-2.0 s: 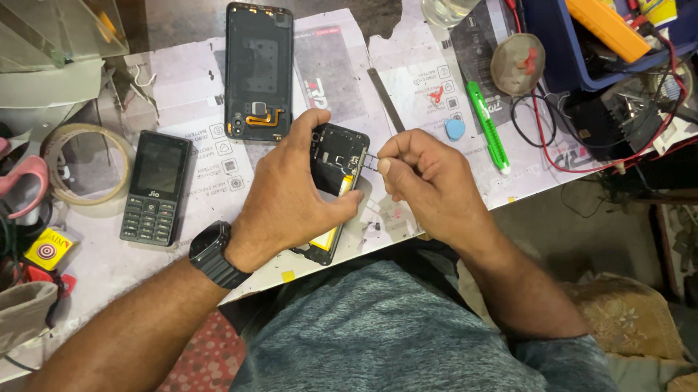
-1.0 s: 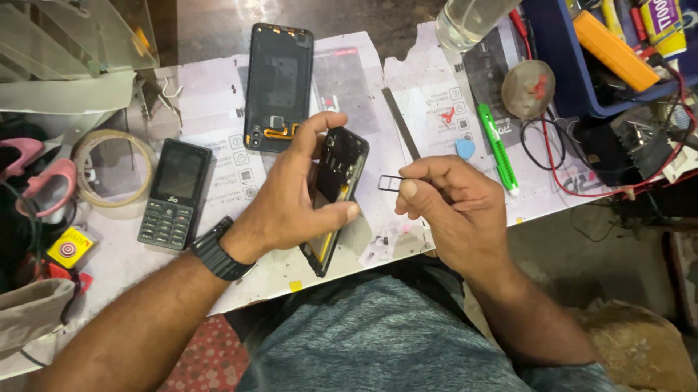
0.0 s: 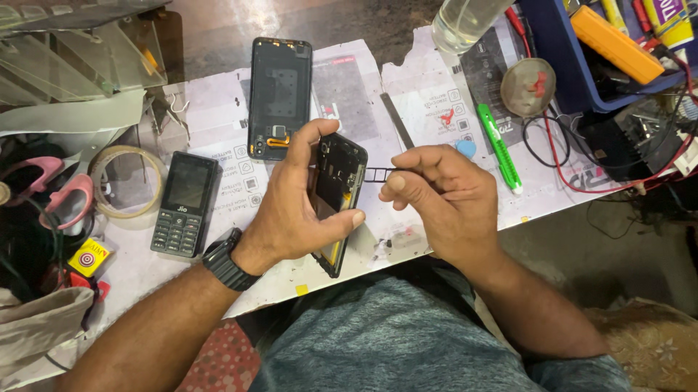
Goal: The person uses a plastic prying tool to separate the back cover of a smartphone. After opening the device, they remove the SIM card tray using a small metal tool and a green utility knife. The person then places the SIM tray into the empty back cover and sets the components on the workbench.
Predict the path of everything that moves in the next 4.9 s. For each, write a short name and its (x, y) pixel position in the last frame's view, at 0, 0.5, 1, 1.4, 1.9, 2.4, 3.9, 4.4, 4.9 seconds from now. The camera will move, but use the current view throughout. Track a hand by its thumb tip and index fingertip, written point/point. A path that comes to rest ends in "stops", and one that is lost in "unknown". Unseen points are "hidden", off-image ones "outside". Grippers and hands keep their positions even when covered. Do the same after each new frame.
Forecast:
opened smartphone with yellow-edged battery: (337, 200) (320, 204) (332, 201) (335, 200) (339, 198) (324, 176) (339, 171) (359, 185) (370, 202)
black SIM card tray: (378, 174) (404, 155) (403, 156) (400, 153) (415, 145) (381, 148) (394, 146) (427, 123) (413, 115)
black smartphone back cover: (280, 99) (280, 99) (280, 99) (280, 99) (280, 99) (280, 99) (280, 99) (280, 99) (274, 76)
left hand: (358, 215)/(333, 121) (367, 203)/(332, 115) (378, 198)/(343, 116) (379, 195)/(345, 116) (385, 193)/(349, 111) (355, 178)/(326, 95) (355, 171)/(339, 90) (364, 158)/(349, 106) (311, 110)/(260, 75)
right hand: (398, 176)/(397, 163) (416, 158)/(424, 151) (411, 163)/(415, 156) (404, 162)/(410, 155) (421, 153)/(426, 144) (393, 148)/(399, 132) (391, 149)/(420, 115) (426, 129)/(461, 101) (412, 124)/(422, 114)

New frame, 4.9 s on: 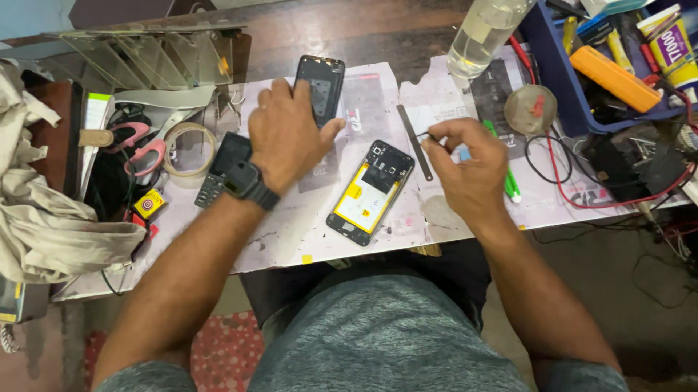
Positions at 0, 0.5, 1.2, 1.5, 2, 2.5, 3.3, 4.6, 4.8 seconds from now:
opened smartphone with yellow-edged battery: (371, 193) (371, 193) (371, 193) (371, 193) (371, 193) (371, 193) (381, 200) (310, 132) (313, 134)
black SIM card tray: (426, 135) (405, 146) (372, 162) (371, 154) (410, 162) (443, 169) (441, 152) (332, 108) (334, 110)
black smartphone back cover: (316, 100) (329, 123) (334, 141) (334, 142) (330, 127) (324, 119) stops
left hand: (343, 130)/(306, 100) (335, 140)/(309, 94) (333, 157)/(324, 106) (332, 159)/(324, 105) (329, 155)/(315, 93) (382, 190)/(352, 139) (394, 193)/(382, 168) (328, 138)/(324, 112) (331, 140)/(321, 116)
right hand: (426, 143)/(434, 134) (393, 156)/(412, 125) (373, 168)/(410, 139) (369, 161)/(396, 149) (389, 157)/(409, 149) (448, 171)/(452, 157) (448, 164)/(454, 153) (347, 115)/(348, 91) (347, 117)/(346, 91)

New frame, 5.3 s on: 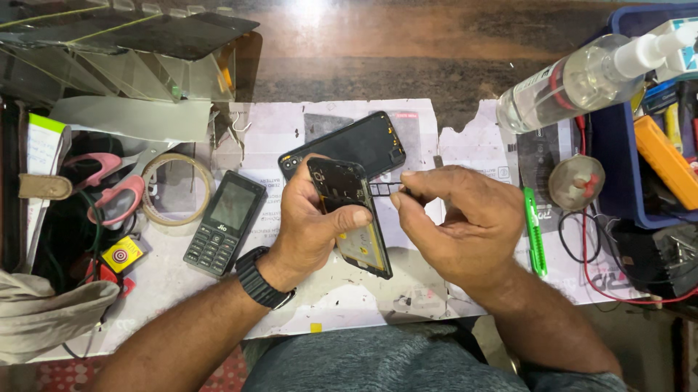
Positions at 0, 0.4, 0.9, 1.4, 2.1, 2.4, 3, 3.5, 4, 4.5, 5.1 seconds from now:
opened smartphone with yellow-edged battery: (352, 218) (355, 214) (358, 212) (354, 216) (339, 222) (335, 224) (331, 223) (339, 219) (344, 215) (341, 212) (354, 237)
black SIM card tray: (384, 189) (386, 187) (392, 185) (386, 191) (380, 193) (377, 196) (372, 200) (379, 195) (390, 180) (391, 171) (447, 171)
left hand: (364, 213)/(346, 175) (360, 206)/(345, 178) (368, 207)/(349, 181) (362, 212)/(347, 181) (362, 210)/(347, 181) (359, 210)/(349, 179) (355, 208)/(348, 175) (362, 208)/(348, 180) (345, 199)/(350, 171) (345, 197)/(349, 164) (355, 201)/(361, 166)
right hand: (398, 197)/(409, 177) (400, 196)/(411, 180) (404, 195)/(411, 172) (391, 203)/(406, 178) (387, 203)/(409, 183) (387, 206)/(409, 188) (382, 210)/(399, 196) (396, 204)/(409, 187) (410, 185)/(414, 171) (407, 179)/(416, 166) (455, 172)/(468, 155)

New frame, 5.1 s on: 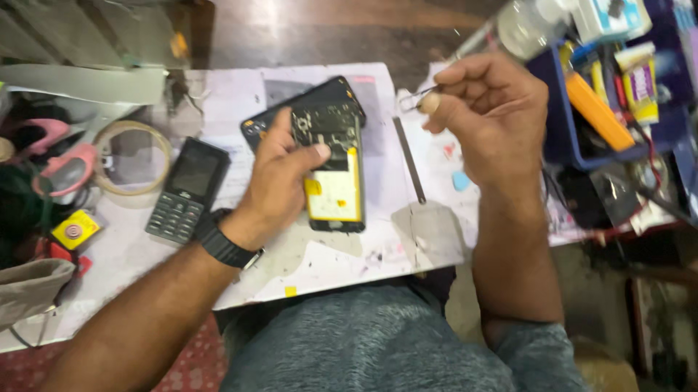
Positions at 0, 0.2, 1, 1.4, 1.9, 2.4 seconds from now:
opened smartphone with yellow-edged battery: (329, 169) (352, 200) (391, 283) (391, 283) (391, 283) (363, 233)
black SIM card tray: (416, 99) (413, 202) (426, 235) stops
black smartphone back cover: (303, 113) (303, 113) (354, 137) (305, 147) (346, 141) (346, 141)
left hand: (324, 150)/(327, 113) (343, 165)/(337, 139) (347, 178)/(327, 143) (303, 200)/(259, 170) (322, 268)/(296, 236) (329, 260)/(310, 219)
right hand: (422, 109)/(433, 90) (413, 189)/(411, 177) (524, 200)/(530, 192) (519, 206)/(531, 196) (487, 217)/(488, 203) (442, 242)/(447, 231)

